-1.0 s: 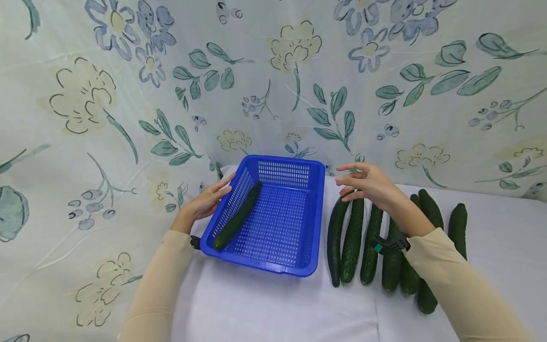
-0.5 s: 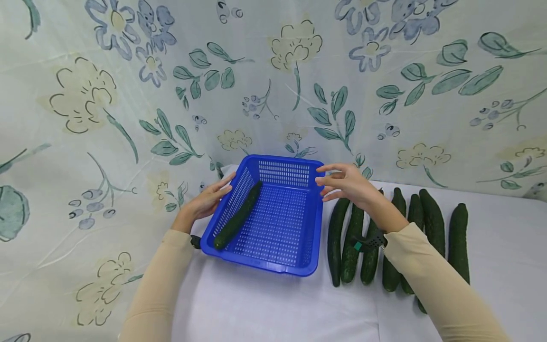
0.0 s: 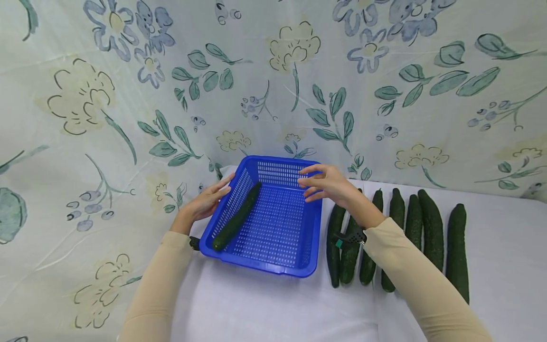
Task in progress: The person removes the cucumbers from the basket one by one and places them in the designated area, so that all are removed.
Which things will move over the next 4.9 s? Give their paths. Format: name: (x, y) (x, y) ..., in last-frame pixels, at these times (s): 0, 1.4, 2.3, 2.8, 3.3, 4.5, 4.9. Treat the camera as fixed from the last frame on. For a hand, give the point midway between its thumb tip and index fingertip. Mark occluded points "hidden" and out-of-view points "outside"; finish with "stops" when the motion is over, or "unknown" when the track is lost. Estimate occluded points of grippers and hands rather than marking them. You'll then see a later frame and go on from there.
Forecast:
right hand: (305, 177) (262, 195) (251, 198) (251, 201) (248, 203) (247, 200) (249, 196)

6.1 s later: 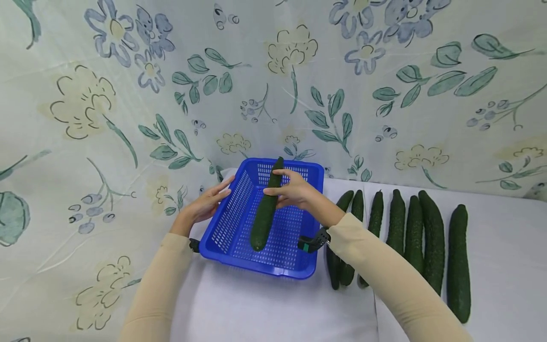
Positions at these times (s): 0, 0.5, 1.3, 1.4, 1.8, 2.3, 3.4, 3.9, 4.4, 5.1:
thick dark green cucumber: (267, 206) (283, 207) (312, 211) (316, 212) (334, 215) (359, 220) (408, 228) (437, 234) (462, 241) (485, 254)
right hand: (273, 181) (289, 180) (318, 181) (322, 182) (339, 184) (364, 188) (412, 196) (444, 203) (472, 209) (497, 221)

